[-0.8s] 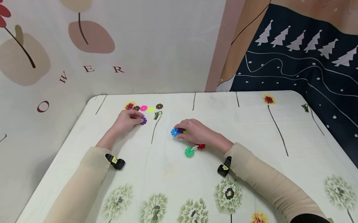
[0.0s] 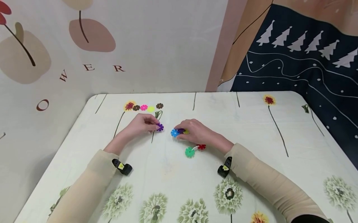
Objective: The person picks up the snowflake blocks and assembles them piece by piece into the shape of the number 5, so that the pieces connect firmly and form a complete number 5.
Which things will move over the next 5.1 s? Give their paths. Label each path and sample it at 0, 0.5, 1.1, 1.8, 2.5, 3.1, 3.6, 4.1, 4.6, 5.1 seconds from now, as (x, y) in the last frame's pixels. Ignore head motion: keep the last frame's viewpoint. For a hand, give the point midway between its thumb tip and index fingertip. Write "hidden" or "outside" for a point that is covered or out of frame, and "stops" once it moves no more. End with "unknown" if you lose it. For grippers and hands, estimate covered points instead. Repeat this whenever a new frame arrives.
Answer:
multicolored snowflake block assembly: (192, 146) (193, 146) (194, 146) (193, 147) (193, 147) (193, 148) (197, 135) (202, 127) (200, 123) (195, 118)
purple snowflake block: (160, 128) (168, 129) (170, 130) (169, 132) (168, 132) (169, 132) (171, 134) (173, 137) (175, 140) (177, 138)
left hand: (153, 126) (162, 128) (162, 130) (162, 132) (161, 131) (162, 131) (163, 133) (150, 119) (130, 105) (131, 107)

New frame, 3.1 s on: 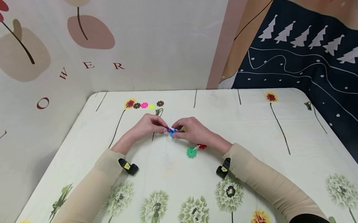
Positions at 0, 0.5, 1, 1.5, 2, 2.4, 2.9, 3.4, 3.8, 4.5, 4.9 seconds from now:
multicolored snowflake block assembly: (194, 146) (198, 133) (202, 125) (200, 121) (196, 116) stops
purple snowflake block: (169, 130) (171, 132) (174, 135) (175, 138) (177, 137) (178, 136) (176, 135) (175, 135) stops
brown snowflake block: (136, 106) (136, 106) (136, 106) (136, 106) (137, 106) (138, 111) (143, 119) (162, 131) (167, 134) stops
left hand: (162, 129) (163, 131) (150, 117) (130, 103) (131, 105) (133, 111) (137, 118) (155, 129) (161, 133) stops

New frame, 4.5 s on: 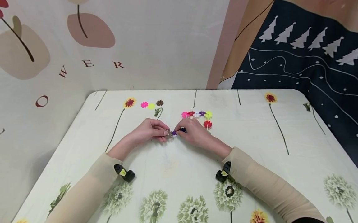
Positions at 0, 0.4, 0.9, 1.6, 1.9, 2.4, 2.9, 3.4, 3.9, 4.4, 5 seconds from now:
purple snowflake block: (174, 133) (173, 133) (174, 133) (175, 132) (176, 132) (176, 133) (177, 133) (180, 135) stops
brown snowflake block: (169, 134) (169, 134) (170, 134) (170, 134) (170, 134) (170, 135) (172, 136) (174, 137) stops
pink snowflake block: (144, 105) (144, 105) (144, 105) (144, 105) (144, 105) (144, 105) (144, 105) (144, 104) (143, 105) (145, 111) (157, 123)
left hand: (163, 133) (163, 132) (164, 132) (162, 133) (162, 133) (157, 133) (138, 107) (140, 103) (139, 105) (141, 110) (152, 123)
right hand: (171, 132) (170, 133) (170, 133) (170, 132) (168, 134) (165, 137) (167, 137) (170, 139) stops

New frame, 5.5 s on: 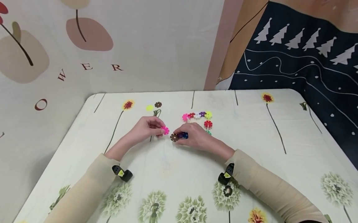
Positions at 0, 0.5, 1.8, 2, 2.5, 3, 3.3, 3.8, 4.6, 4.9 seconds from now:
multicolored snowflake block assembly: (197, 116) (197, 117) (196, 117) (197, 116) (198, 116) (194, 117) (194, 117) (192, 119) (189, 118) (189, 117)
brown snowflake block: (174, 138) (174, 137) (175, 141) (176, 139) (177, 141) (178, 142) (180, 142) (180, 143) hidden hidden
pink snowflake block: (165, 131) (168, 134) (171, 137) (171, 135) (172, 135) (172, 137) (173, 138) (173, 140) (174, 138) (174, 136)
yellow snowflake block: (149, 108) (149, 108) (149, 108) (149, 108) (149, 108) (149, 108) (149, 108) (150, 108) (150, 115) (152, 119)
left hand: (159, 130) (161, 135) (164, 139) (164, 137) (164, 136) (155, 125) (147, 113) (145, 107) (145, 117) (147, 121)

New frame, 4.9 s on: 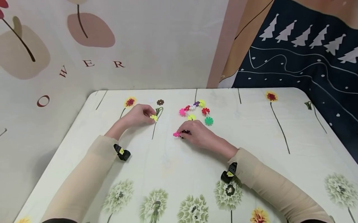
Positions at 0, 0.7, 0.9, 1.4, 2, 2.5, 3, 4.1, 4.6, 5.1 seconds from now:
yellow snowflake block: (154, 118) (165, 130) (168, 132) (169, 134) (169, 135) (170, 136) (170, 136) (172, 134) (174, 135) (174, 136)
left hand: (149, 119) (160, 128) (162, 130) (165, 132) (166, 133) (167, 134) (166, 133) (164, 130) (153, 112) (145, 99)

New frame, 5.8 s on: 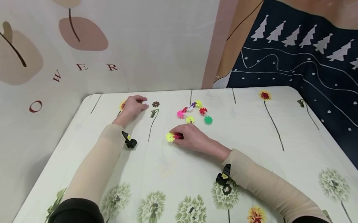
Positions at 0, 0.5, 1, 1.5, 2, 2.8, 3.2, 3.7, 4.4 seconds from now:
white snowflake block: (147, 103) (151, 115) (158, 129) (161, 133) (162, 133) (164, 135) (165, 138) stops
left hand: (142, 103) (145, 115) (153, 128) (156, 132) (156, 133) (159, 135) (159, 137) (158, 139) (158, 141)
right hand: (167, 138) (167, 138) (167, 138) (167, 138) (167, 139) (167, 141) (167, 142) (167, 145) (167, 146)

